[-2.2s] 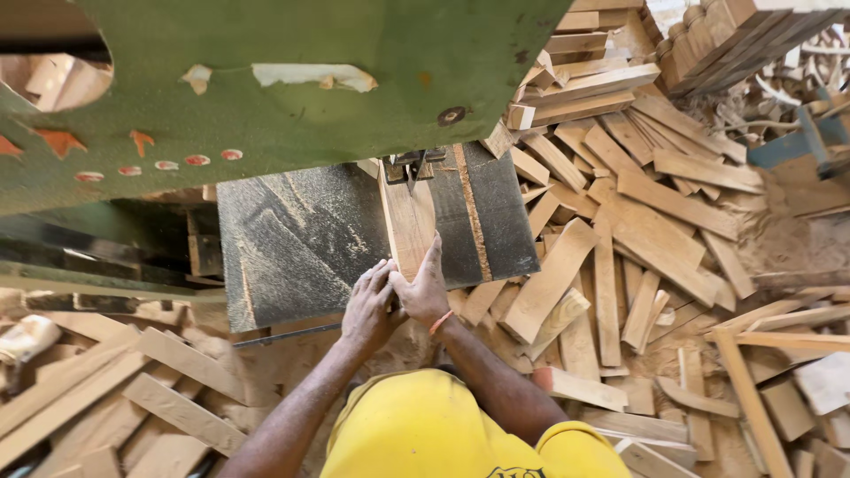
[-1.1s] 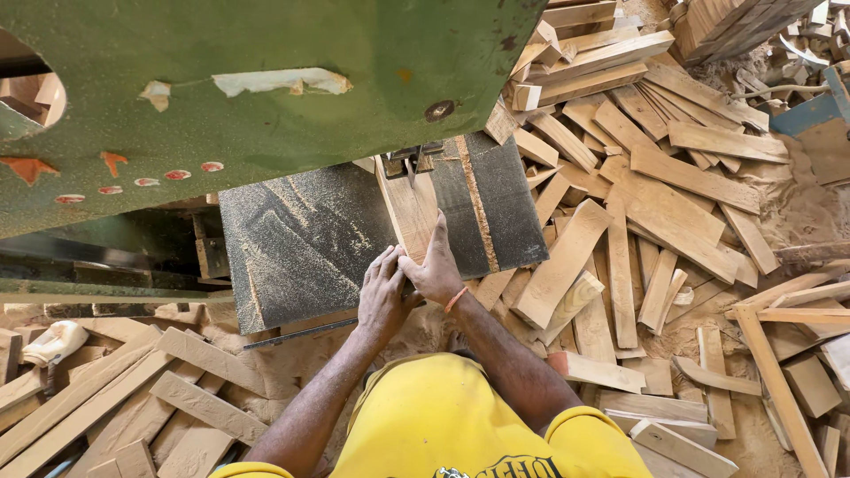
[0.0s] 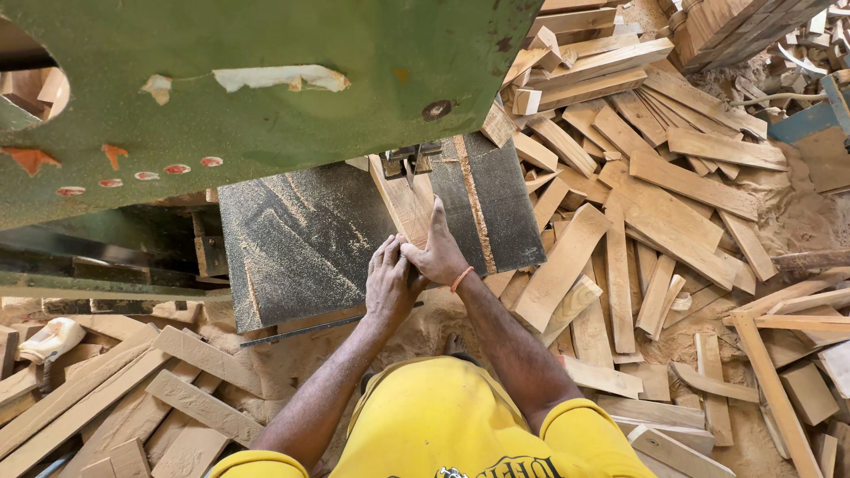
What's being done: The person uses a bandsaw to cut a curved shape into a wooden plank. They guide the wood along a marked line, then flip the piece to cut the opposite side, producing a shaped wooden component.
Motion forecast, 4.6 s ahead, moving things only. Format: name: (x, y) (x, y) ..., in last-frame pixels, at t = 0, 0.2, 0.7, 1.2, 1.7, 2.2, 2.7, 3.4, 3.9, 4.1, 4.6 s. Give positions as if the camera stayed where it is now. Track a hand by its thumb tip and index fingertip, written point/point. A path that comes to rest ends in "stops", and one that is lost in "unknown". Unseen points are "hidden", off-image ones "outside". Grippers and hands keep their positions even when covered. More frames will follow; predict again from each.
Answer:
wooden plank with curved cuts: (409, 206) (408, 203) (408, 201) (408, 199) (408, 195) (405, 192) (406, 195) (402, 191) (410, 210) (412, 214) (408, 223)
left hand: (429, 276)/(406, 244) (429, 273)/(404, 240) (432, 266)/(405, 236) (430, 260)/(405, 230) (439, 251)/(409, 223) (437, 245)/(409, 222) (442, 256)/(417, 237) (439, 242)/(412, 227) (444, 295)/(423, 270) (437, 302)/(417, 273) (411, 315)/(402, 294)
right hand: (404, 247)/(439, 196) (405, 244)/(440, 193) (407, 240)/(437, 186) (411, 238)/(439, 184) (411, 230)/(434, 174) (412, 226)/(431, 169) (416, 237)/(439, 180) (409, 225)/(429, 167) (421, 265)/(454, 216) (414, 270)/(450, 226) (388, 265)/(443, 217)

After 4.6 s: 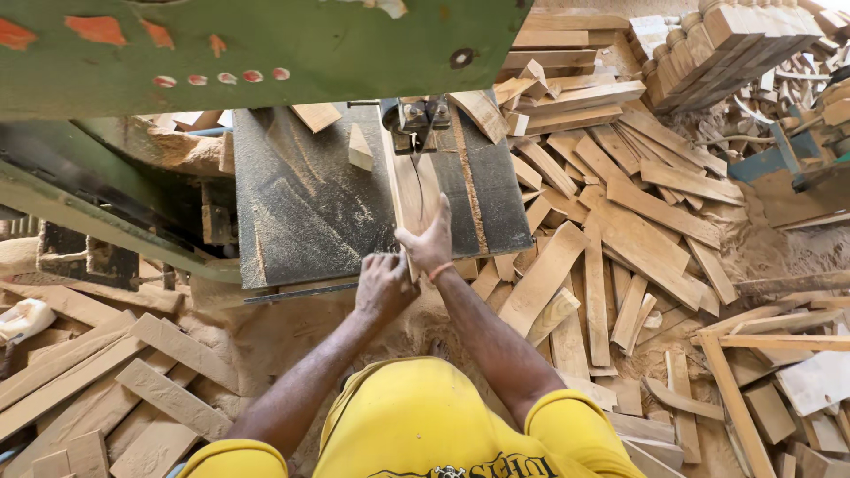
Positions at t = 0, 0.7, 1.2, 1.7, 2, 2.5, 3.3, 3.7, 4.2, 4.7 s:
wooden plank with curved cuts: (416, 193) (447, 237) (465, 225) (471, 218) (474, 216) (473, 212) (471, 215) (475, 208) (478, 191) (509, 210)
left hand: (412, 282)/(405, 261) (449, 291)/(424, 252) (480, 280)/(450, 233) (492, 272)/(454, 228) (494, 266)/(454, 226) (491, 258)/(450, 218) (492, 254)/(449, 213) (489, 271)/(463, 236) (457, 301)/(439, 268) (433, 272)/(422, 255)
right hand: (396, 227)/(448, 190) (446, 309)/(490, 264) (475, 281)/(505, 237) (483, 267)/(512, 227) (484, 264)/(512, 221) (483, 253)/(508, 213) (482, 256)/(506, 211) (476, 257)/(508, 218) (475, 249)/(491, 236) (489, 257)/(499, 204)

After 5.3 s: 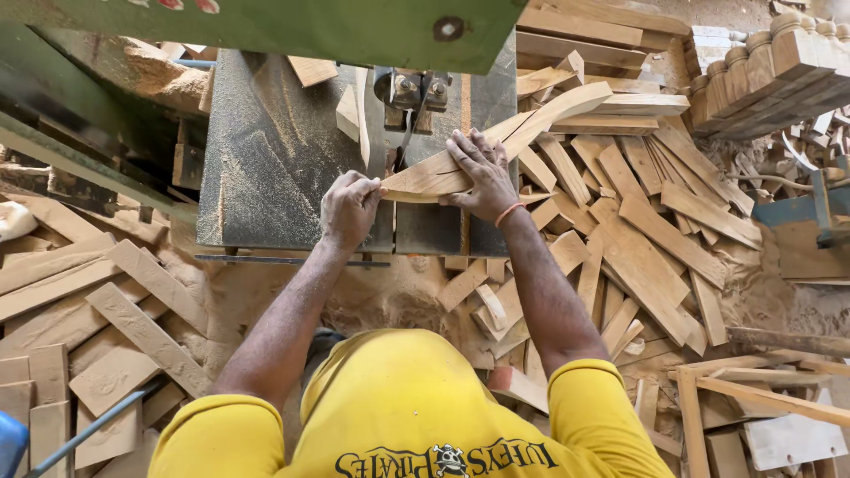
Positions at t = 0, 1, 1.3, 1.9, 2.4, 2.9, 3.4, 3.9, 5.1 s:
wooden plank with curved cuts: (485, 153) (478, 123) (475, 120) (471, 118) (474, 117) (478, 111) (477, 103) (493, 97) (460, 248)
small wedge-shaped wood offcut: hidden hidden hidden hidden hidden hidden hidden (370, 145) (349, 115)
left hand: (385, 188)/(376, 185) (384, 171)/(374, 173) (381, 172)/(371, 171) (377, 172)/(367, 172) (378, 170)/(369, 169) (378, 163)/(368, 163) (378, 154)/(368, 153) (358, 121)/(352, 130) (381, 203)/(360, 180)
right hand: (440, 207)/(451, 142) (438, 183)/(439, 122) (434, 187)/(435, 124) (434, 184)/(431, 126) (434, 182)/(431, 118) (435, 177)/(432, 114) (434, 168)/(429, 106) (434, 161)/(430, 99) (549, 323)/(555, 305)

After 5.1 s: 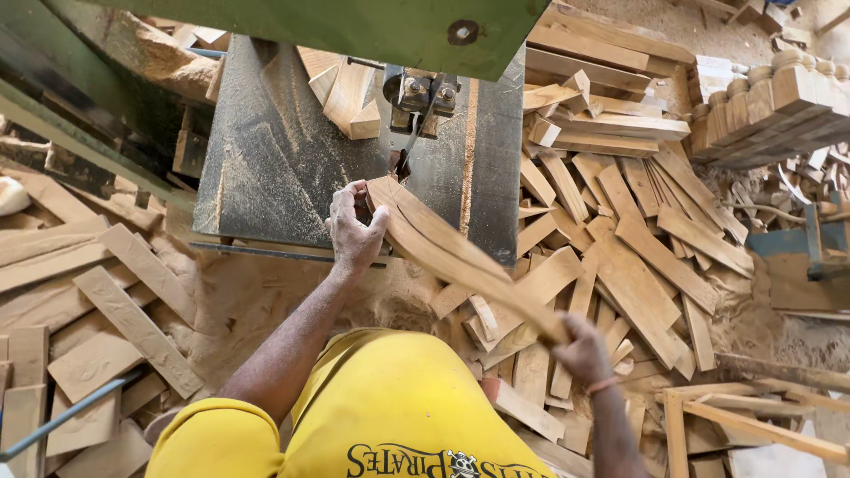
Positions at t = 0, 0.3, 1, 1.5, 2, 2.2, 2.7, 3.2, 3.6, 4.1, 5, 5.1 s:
wooden plank with curved cuts: (458, 259) (436, 284) (447, 267) (447, 265) (447, 263) (446, 261) (446, 259) stops
left hand: (383, 209)/(364, 185) (374, 194)/(369, 180) (379, 181)/(375, 168) (378, 181)/(375, 168) (379, 179)/(376, 167) (379, 176)/(377, 167) (379, 171)/(377, 163) (379, 169)/(377, 159) (381, 166)/(378, 158) (380, 162)/(378, 153) (381, 149)/(378, 141) (383, 151)/(380, 143)
right hand: (542, 340)/(549, 322) (485, 391)/(503, 367) (509, 364)/(525, 339) (506, 364)/(522, 341) (507, 361)/(523, 340) (507, 360)/(523, 338) (506, 356)/(523, 334) (508, 353)/(523, 330) (508, 347)/(523, 327) (505, 347)/(521, 326) (490, 354)/(505, 331) (491, 359)/(504, 335)

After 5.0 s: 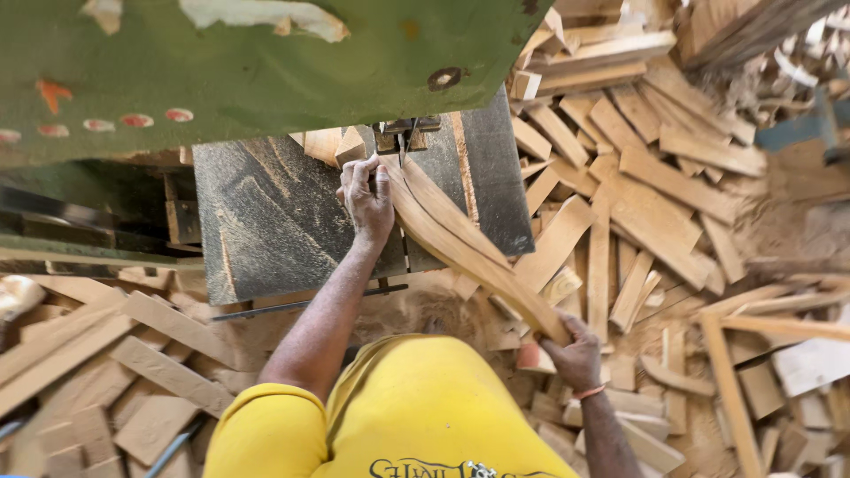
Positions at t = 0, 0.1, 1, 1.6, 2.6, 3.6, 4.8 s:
wooden plank with curved cuts: (467, 250) (470, 254) (466, 251) (463, 252) (455, 276) (467, 312) hidden
left hand: (382, 166)/(377, 158) (385, 168)/(380, 160) (386, 149)/(381, 143) (384, 141)/(381, 136) (374, 173)/(368, 165) (402, 409)/(400, 394) (412, 474)/(409, 459)
right hand: (539, 337)/(548, 311) (542, 342)/(548, 315) (524, 347)/(531, 314) (518, 348)/(525, 314) (530, 361)/(536, 324) (480, 435)/(492, 414) outside

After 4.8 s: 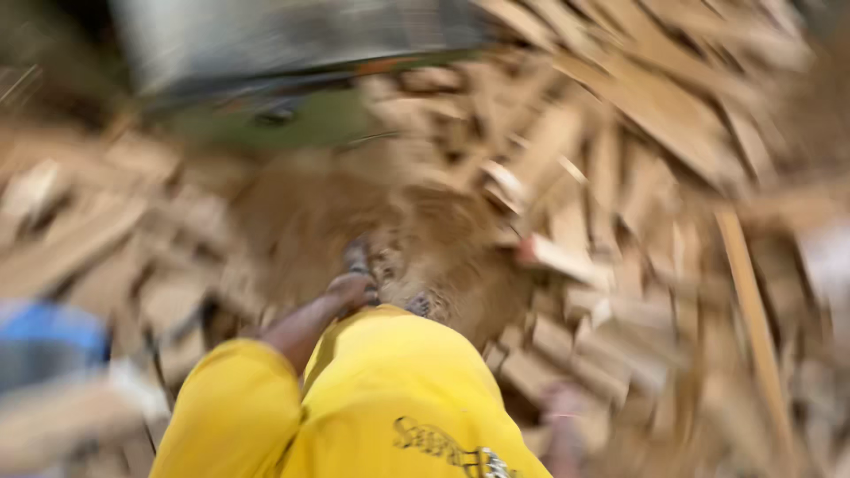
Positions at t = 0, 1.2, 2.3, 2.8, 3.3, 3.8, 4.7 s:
wide marked plank with slanted end: hidden (37, 386) (190, 254) (394, 175) (378, 136) (370, 129) (369, 129)
left hand: (383, 297)/(382, 289) (60, 363)/(107, 353) (137, 273)/(159, 248) (370, 165)/(379, 156) (341, 80)/(325, 54) (328, 73)/(323, 50) (327, 73)/(323, 47)
right hand: (552, 357)/(551, 355) (214, 251)/(228, 235) (250, 227)/(241, 194) (474, 261)/(476, 241) (412, 224)/(414, 204) (402, 221)/(406, 199) (399, 222)/(405, 199)

